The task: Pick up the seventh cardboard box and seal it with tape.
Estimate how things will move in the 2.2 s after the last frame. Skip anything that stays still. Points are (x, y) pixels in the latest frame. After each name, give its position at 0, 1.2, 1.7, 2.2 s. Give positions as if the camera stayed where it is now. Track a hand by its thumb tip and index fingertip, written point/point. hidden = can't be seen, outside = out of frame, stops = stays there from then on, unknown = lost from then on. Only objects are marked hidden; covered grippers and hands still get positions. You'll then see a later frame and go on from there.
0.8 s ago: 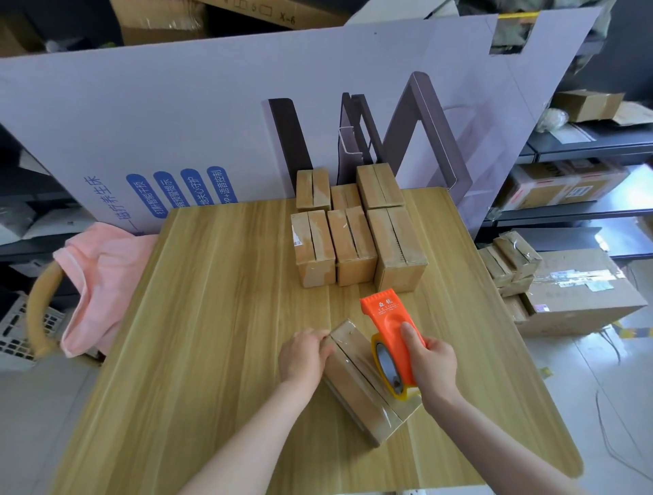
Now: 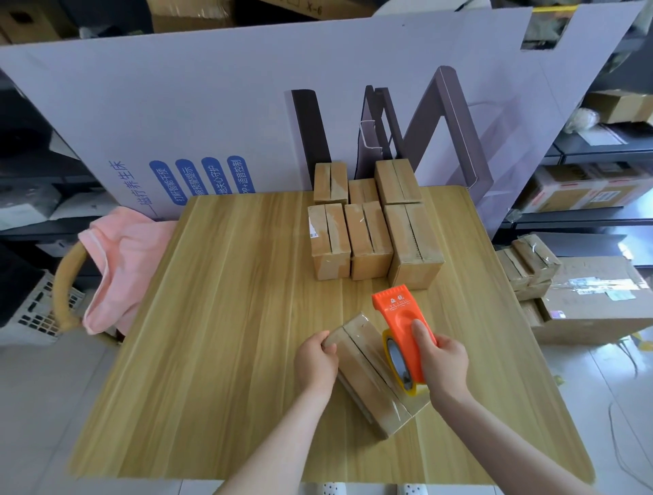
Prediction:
brown cardboard box: (374, 376) (284, 331) (292, 248) (298, 190)
orange tape dispenser: (404, 336) (376, 256) (344, 241) (316, 227)
left hand: (326, 344)/(324, 332) (262, 322)/(248, 342) unknown
right hand: (417, 322)/(416, 356) (389, 241)/(384, 264) unknown

